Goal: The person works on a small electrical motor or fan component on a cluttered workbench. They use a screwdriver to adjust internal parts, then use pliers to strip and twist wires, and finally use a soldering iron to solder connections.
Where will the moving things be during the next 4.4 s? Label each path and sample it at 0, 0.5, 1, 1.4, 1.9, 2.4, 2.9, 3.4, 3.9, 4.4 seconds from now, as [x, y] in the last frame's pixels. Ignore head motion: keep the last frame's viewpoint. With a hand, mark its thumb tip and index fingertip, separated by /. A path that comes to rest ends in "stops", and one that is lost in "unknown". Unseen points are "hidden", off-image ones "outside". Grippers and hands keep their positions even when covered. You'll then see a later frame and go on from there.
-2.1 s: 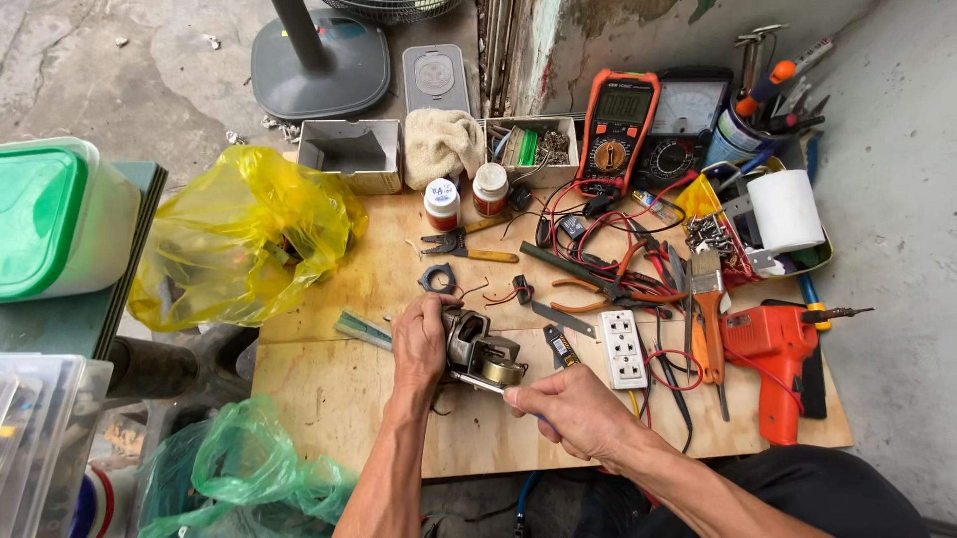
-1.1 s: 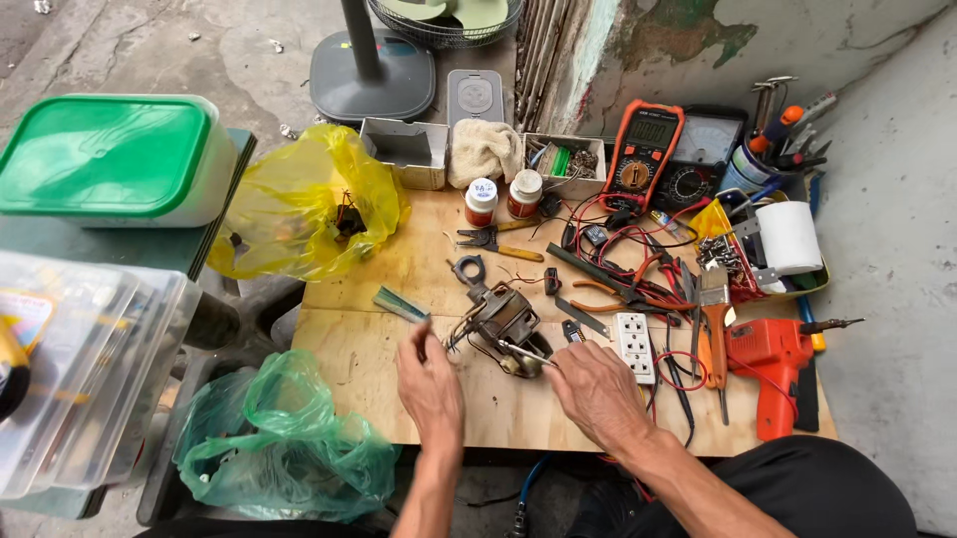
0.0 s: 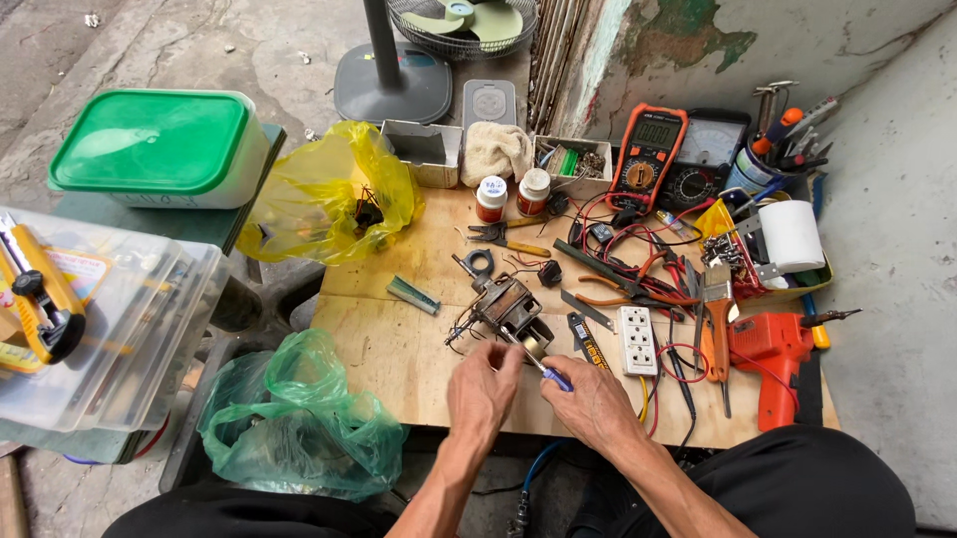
blue-handled screwdriver: [547, 372] [541, 381] [569, 347] [558, 318] [577, 347] stops
left hand: [510, 345]/[511, 358] [500, 332]/[508, 354] [478, 332]/[475, 332] [458, 351]/[443, 348] [482, 343]/[472, 339] [485, 345]/[494, 358] [547, 406]/[538, 412] [529, 390]/[555, 396] [538, 397]/[536, 396] [506, 424]/[509, 437]
right hand: [546, 384]/[541, 371] [541, 388]/[535, 376] [568, 372]/[572, 347] [550, 342]/[558, 306] [517, 352]/[543, 309] [522, 357]/[542, 314] [543, 404]/[525, 380] [573, 394]/[560, 383] [575, 362]/[568, 360] [513, 373]/[491, 382]

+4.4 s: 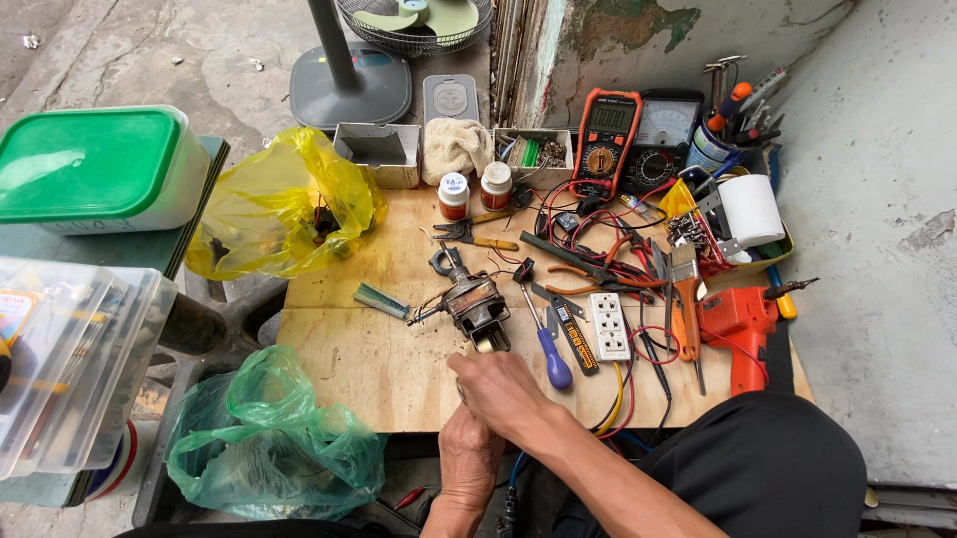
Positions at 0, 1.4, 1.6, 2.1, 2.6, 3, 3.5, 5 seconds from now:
left hand: [484, 422]/[487, 435] [508, 387]/[504, 389] [504, 384]/[499, 381] [506, 380]/[490, 367] [509, 379]/[496, 359] [512, 376]/[497, 360] [506, 376]/[501, 367] [410, 316]/[423, 336]
right hand: [485, 370]/[463, 382] [518, 379]/[516, 368] [521, 374]/[523, 368] [514, 375]/[513, 373] [524, 378]/[522, 383] [526, 376]/[519, 383] [527, 375]/[521, 380] [541, 335]/[548, 326]

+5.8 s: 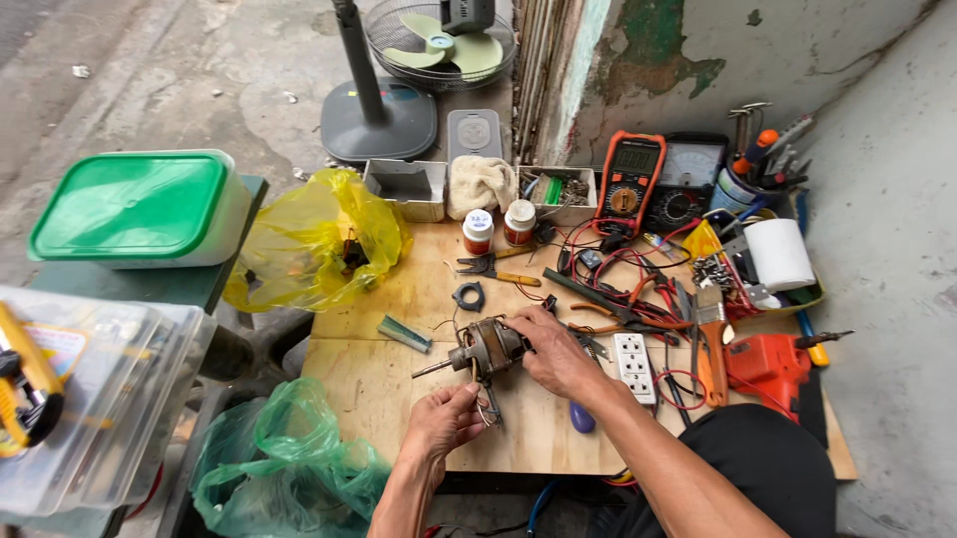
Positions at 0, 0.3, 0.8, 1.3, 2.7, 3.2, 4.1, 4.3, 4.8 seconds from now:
left hand: [476, 381]/[476, 393] [482, 387]/[483, 395] [493, 410]/[487, 390] [487, 413]/[491, 417] [482, 418]/[490, 408] [483, 413]/[493, 409] [483, 413]/[489, 410] [480, 414]/[485, 410] [498, 412]/[491, 392]
right hand: [533, 351]/[501, 322] [539, 357]/[511, 324] [507, 410]/[503, 417] [499, 403]/[499, 407] [490, 410]/[484, 403] [500, 405]/[498, 407] [518, 376]/[520, 381] [520, 374]/[521, 378] [527, 395]/[525, 398]

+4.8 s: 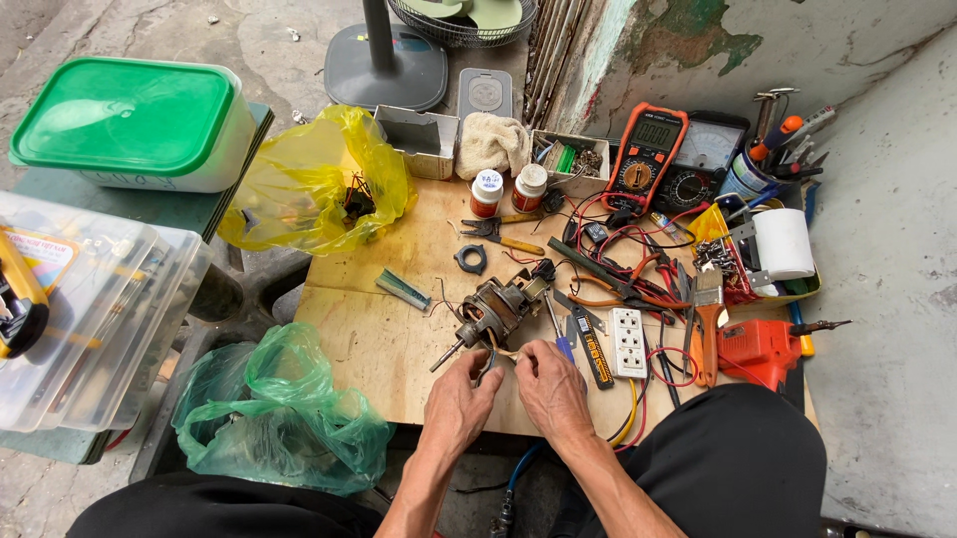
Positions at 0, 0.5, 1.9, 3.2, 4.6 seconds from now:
red-orange-handled pliers: [639, 271] [639, 271] [636, 270] [519, 369] [518, 364]
right hand: [525, 358]/[523, 361] [527, 362]/[520, 357] [665, 266]/[646, 257] [524, 395]/[516, 390] [511, 374]/[514, 387]

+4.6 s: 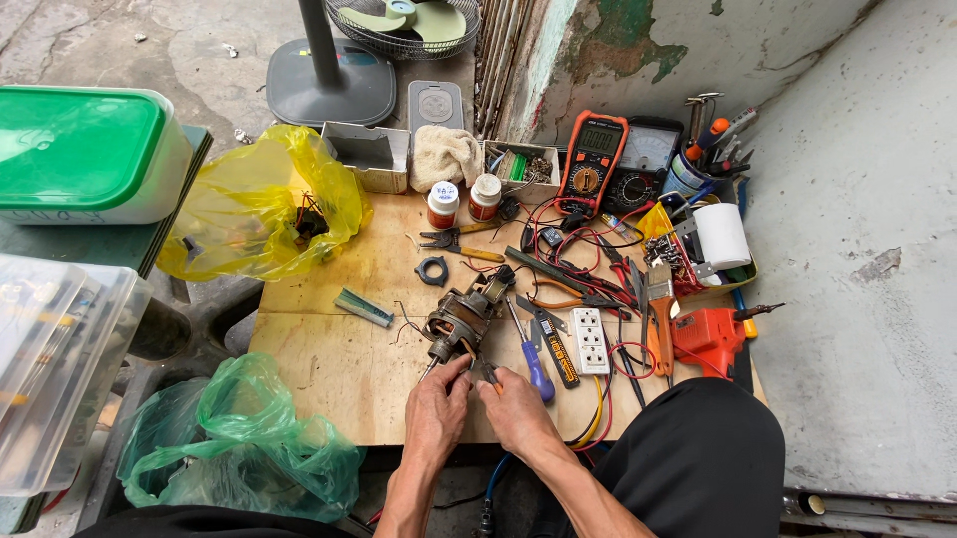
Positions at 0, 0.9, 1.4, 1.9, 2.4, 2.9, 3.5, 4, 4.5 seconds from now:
red-orange-handled pliers: [487, 374] [533, 334] [513, 387] stops
left hand: [466, 377]/[472, 357] [469, 355]/[471, 363] [460, 342]/[472, 364] [451, 342]/[459, 349] [453, 340]/[460, 350] [455, 366]/[463, 367] [458, 381]/[460, 401] [493, 376]/[497, 364] [506, 351]/[507, 348]
right hand: [481, 384]/[485, 397] [524, 351]/[542, 341] [481, 325]/[479, 299] [466, 335]/[471, 304] [465, 335]/[471, 304] [485, 332]/[482, 322] [463, 387]/[465, 407] [504, 375]/[506, 377] [543, 327]/[536, 330]

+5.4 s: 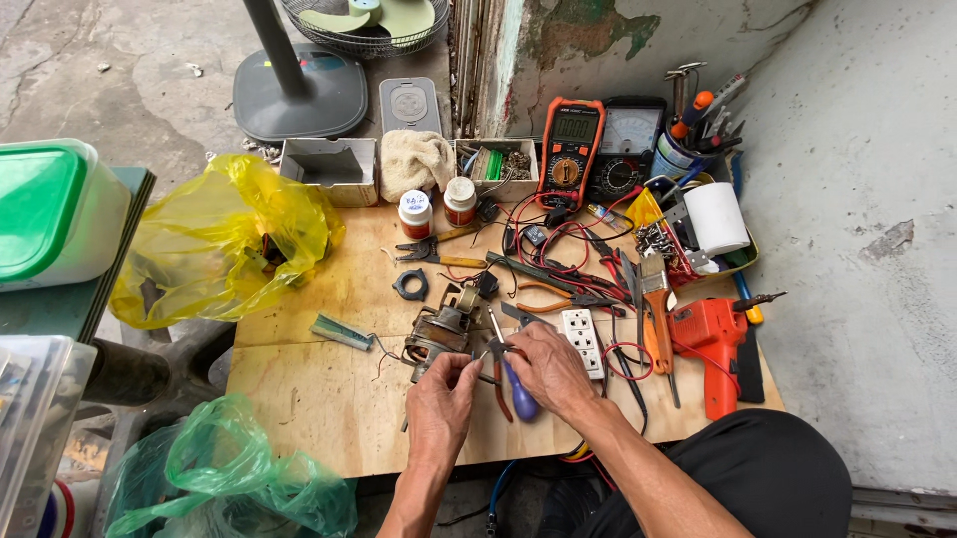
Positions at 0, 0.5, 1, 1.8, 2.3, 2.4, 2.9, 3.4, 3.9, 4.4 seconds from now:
metal fan motor: [443, 332] [446, 327] [450, 332] [449, 331] [433, 332] [423, 329] [438, 334] [442, 333] [447, 323] [447, 323]
red-orange-handled pliers: [498, 360] [478, 337] stops
yellow-handled wire cutters: [435, 251] [435, 251] [435, 251] [435, 251] [435, 251] [435, 251] [433, 250] [441, 248] [570, 264] [548, 326]
long dark green flat tool: [525, 271] [525, 271] [525, 271] [525, 271] [525, 271] [525, 271] [525, 271] [518, 292] [508, 323] [502, 293]
left hand: [477, 363]/[475, 367] [471, 364]/[472, 370] [478, 371]/[476, 377] [478, 372]/[476, 377] [473, 368]/[470, 374] [468, 365]/[464, 369] [477, 374]/[474, 371] [476, 377]/[476, 371] [423, 310]/[433, 323] [388, 277]/[409, 259]
right hand: [507, 355]/[506, 350] [625, 274]/[614, 266] [551, 309]/[560, 292] [526, 338]/[521, 327] [469, 323]/[466, 303] [462, 320]/[452, 303] [463, 257]/[448, 258] [465, 248]/[449, 227] [564, 271]/[561, 271] [542, 336]/[560, 353]

